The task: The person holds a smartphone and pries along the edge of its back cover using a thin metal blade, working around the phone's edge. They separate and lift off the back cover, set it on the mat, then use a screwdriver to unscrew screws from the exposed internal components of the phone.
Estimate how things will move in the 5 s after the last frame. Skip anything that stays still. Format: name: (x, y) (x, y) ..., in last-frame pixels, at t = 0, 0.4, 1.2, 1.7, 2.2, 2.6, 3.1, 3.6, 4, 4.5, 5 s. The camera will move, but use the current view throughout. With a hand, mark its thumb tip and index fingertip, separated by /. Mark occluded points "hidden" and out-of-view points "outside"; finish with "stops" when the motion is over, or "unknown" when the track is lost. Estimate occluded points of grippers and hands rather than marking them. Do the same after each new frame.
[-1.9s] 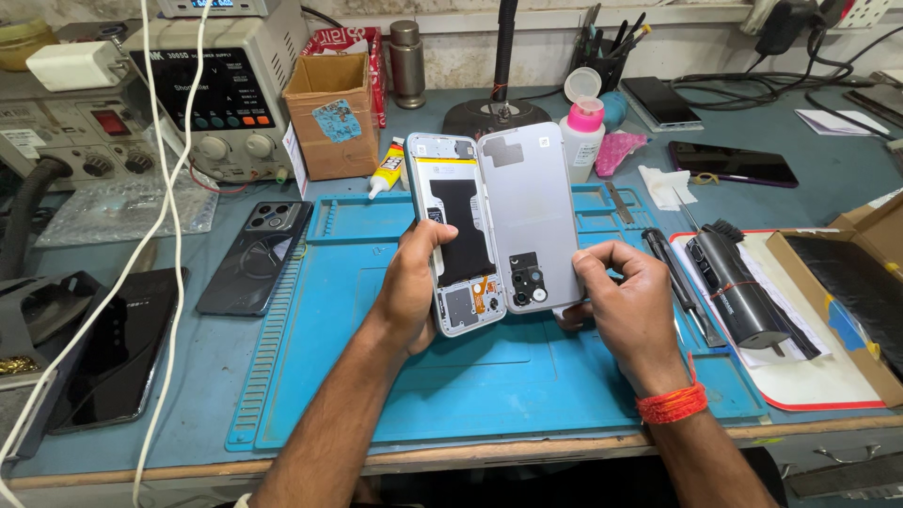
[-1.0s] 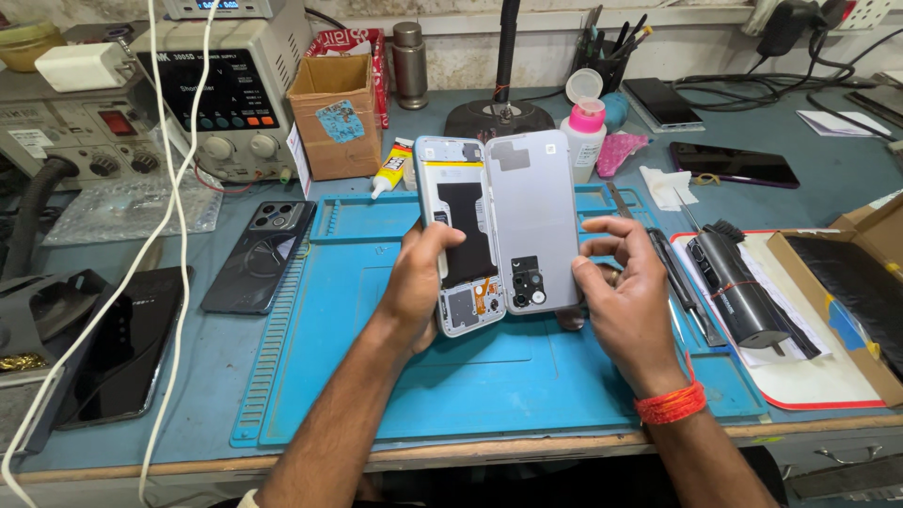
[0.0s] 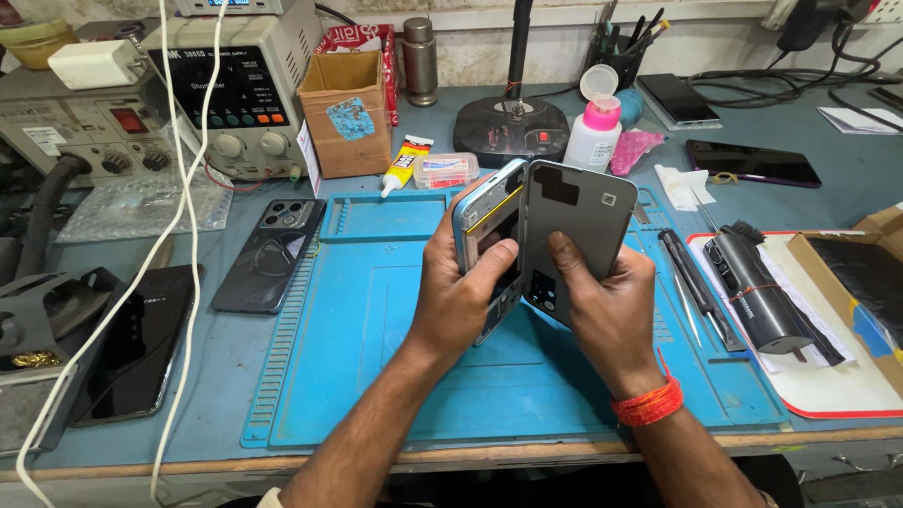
opened smartphone body: (492, 248) (492, 248) (487, 264) (489, 257) (502, 254) (493, 251) (492, 253) (492, 255) (491, 255) (458, 251) (462, 322)
silver phone back cover: (573, 243) (578, 241) (585, 260) (576, 255) (560, 260) (562, 256) (567, 254) (575, 251) (579, 249) (664, 230) (642, 152)
left hand: (510, 244)/(505, 183) (509, 243)/(511, 202) (497, 253)/(513, 226) (514, 263)/(504, 172) (521, 274)/(519, 196) (507, 275)/(510, 188) (504, 277)/(510, 192) (504, 278)/(508, 197) (501, 278)/(501, 198) (480, 241)/(448, 170) (497, 310)/(508, 259)
right hand: (555, 239)/(546, 254) (561, 236)/(547, 237) (579, 251)/(556, 245) (556, 256)/(544, 241) (559, 203)/(549, 191) (567, 194)/(556, 185) (575, 193)/(564, 188) (592, 187)/(581, 178) (596, 184)/(590, 174) (752, 171)/(723, 169) (729, 172)/(732, 160)

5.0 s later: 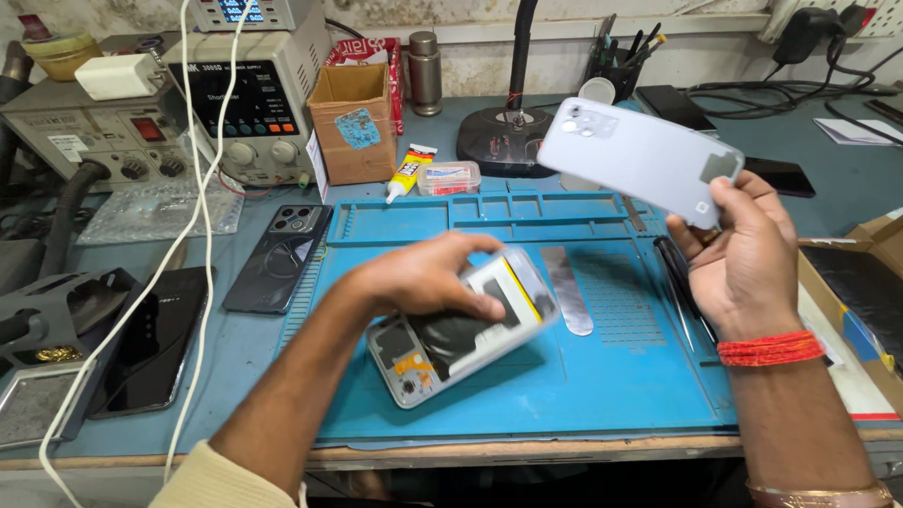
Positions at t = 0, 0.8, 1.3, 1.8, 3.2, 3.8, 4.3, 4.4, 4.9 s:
opened smartphone body: (463, 326) (489, 358) (489, 358) (489, 358) (516, 322) (525, 323) (532, 319) stops
silver phone back cover: (639, 161) (514, 202) (472, 196) (480, 217) stops
thin metal prying blade: (566, 289) (566, 289) (566, 289) (565, 267) (610, 279) stops
black precision screwdriver: (677, 282) (677, 282) (677, 282) (677, 282) (672, 276) (705, 198) (570, 184) (557, 176) (535, 201)
left hand: (497, 314)/(509, 264) (492, 277)/(490, 207) (464, 258)/(459, 178) (469, 263)/(476, 187) (529, 370)/(555, 279) (507, 381)/(536, 286) (511, 368)/(538, 273) (513, 369)/(536, 273) (498, 271)/(504, 241)
right hand: (724, 181)/(728, 170) (581, 197)/(585, 176) (549, 244)/(568, 221) (561, 279)/(551, 255) (656, 247)/(656, 227) (727, 146)/(713, 131) (568, 200)/(572, 126) (556, 189)/(569, 111) (540, 207)/(559, 136)

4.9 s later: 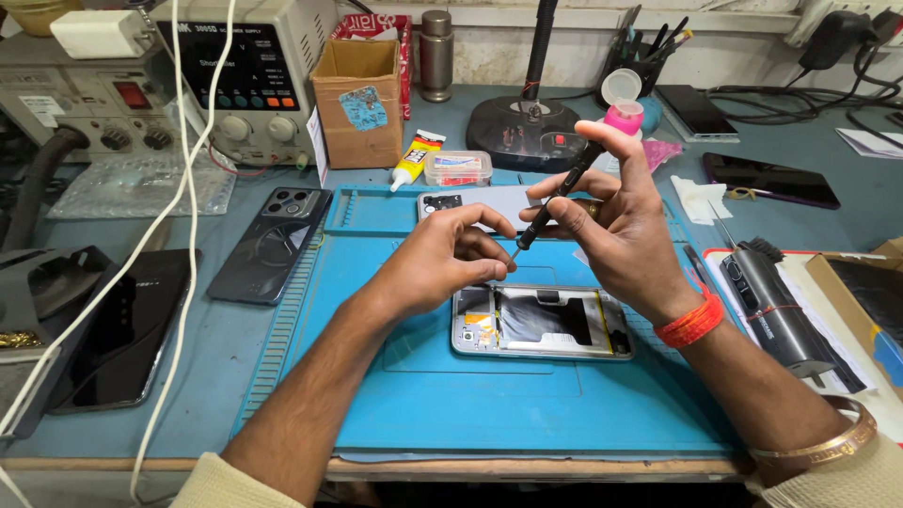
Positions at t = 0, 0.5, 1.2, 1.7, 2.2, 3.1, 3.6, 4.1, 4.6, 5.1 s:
black precision screwdriver: (557, 198) (530, 219) (520, 231) (512, 231) (511, 231) (506, 228) (507, 227) stops
left hand: (504, 270)/(510, 239) (496, 288)/(502, 245) (471, 279)/(463, 257) (499, 275)/(511, 199) (514, 289)/(516, 195) (510, 279)/(518, 205) (506, 284)/(516, 212) (509, 291)/(518, 220) (511, 290)/(517, 209) (511, 294)/(521, 201)
right hand: (554, 204)/(578, 130) (527, 244)/(548, 148) (517, 254)/(532, 165) (503, 248)/(516, 167) (498, 254)/(517, 164) (511, 259)/(513, 161) (503, 262)/(512, 163) (499, 266)/(510, 166) (502, 256)/(517, 163) (504, 253)/(522, 161)

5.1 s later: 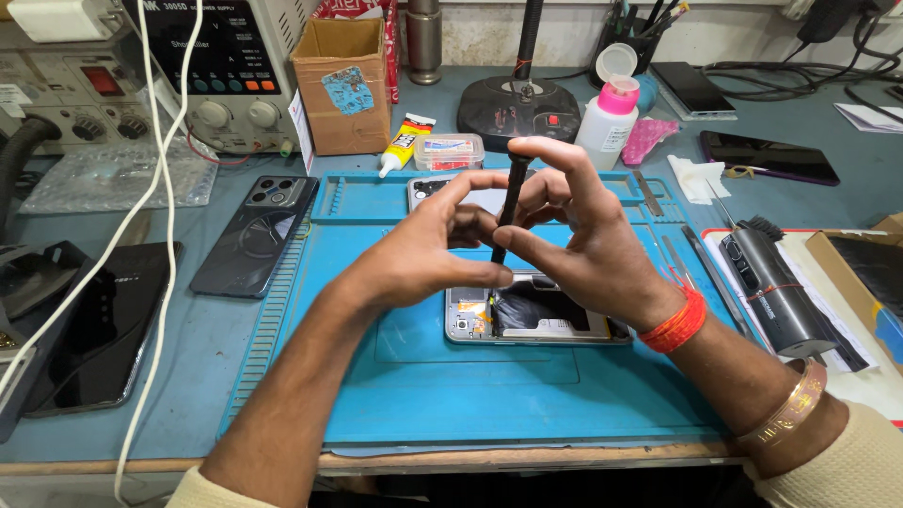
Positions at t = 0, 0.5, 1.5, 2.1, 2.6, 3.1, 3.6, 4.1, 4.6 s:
black precision screwdriver: (506, 214) (500, 210) (503, 212) (515, 192) (511, 196) (510, 198) (502, 200) (493, 196) (501, 192)
left hand: (507, 280)/(515, 185) (496, 281)/(513, 195) (464, 286)/(488, 243) (475, 298)/(481, 276) (455, 259)/(454, 249) stops
right hand: (498, 239)/(515, 142) (499, 245)/(507, 142) (501, 241)/(511, 137) (510, 222)/(542, 116) (506, 219)/(532, 126) (502, 222)/(525, 128) (486, 221)/(513, 129) (478, 235)/(499, 128) (487, 211)/(505, 124)

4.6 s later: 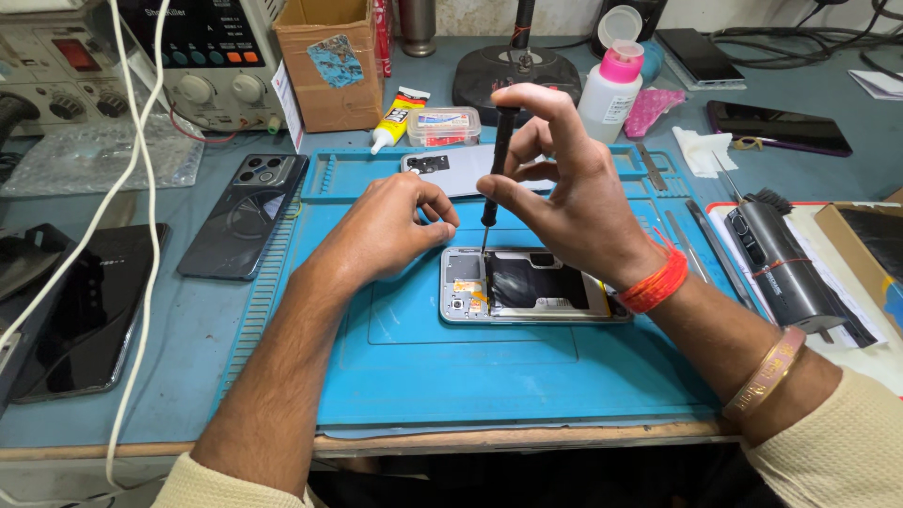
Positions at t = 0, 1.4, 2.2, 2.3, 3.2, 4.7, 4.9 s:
black precision screwdriver: (498, 168) (488, 170) (488, 167) (493, 168) (496, 166) (494, 225) (493, 221)
right hand: (484, 188)/(502, 95) (477, 213)/(484, 100) (478, 209)/(487, 93) (480, 199)/(494, 92) (488, 195)/(504, 85) (490, 247)/(484, 151) (487, 244)/(485, 141)

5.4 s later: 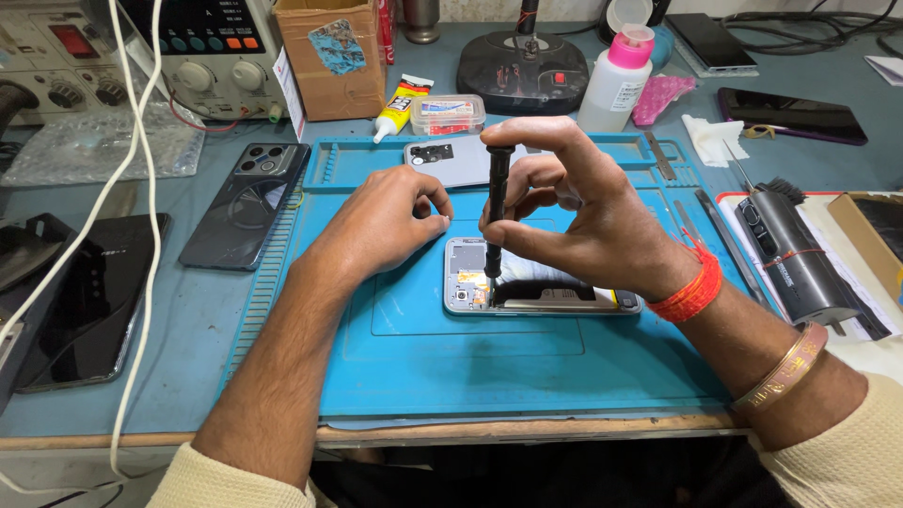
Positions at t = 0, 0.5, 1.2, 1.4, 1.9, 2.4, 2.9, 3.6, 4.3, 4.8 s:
black precision screwdriver: (495, 216) (499, 228) (495, 223) (491, 225) (494, 224) (494, 223) (493, 221) (491, 220) (493, 220) (529, 152)
left hand: (443, 225)/(442, 218) (442, 226)/(439, 217) (479, 253)/(487, 239) (482, 256)/(495, 245) (481, 272)/(501, 251) (478, 271)/(494, 255) (490, 270)/(486, 253) (485, 279)/(485, 262) (479, 278)/(469, 247) (481, 243)/(490, 217)
right hand: (489, 239)/(490, 139) (497, 247)/(492, 159) (486, 239)/(482, 150) (502, 238)/(485, 156) (499, 237)/(497, 155) (507, 242)/(494, 155) (485, 247)/(486, 150) (492, 239)/(486, 144) (490, 239)/(495, 141) (522, 167)/(563, 77)

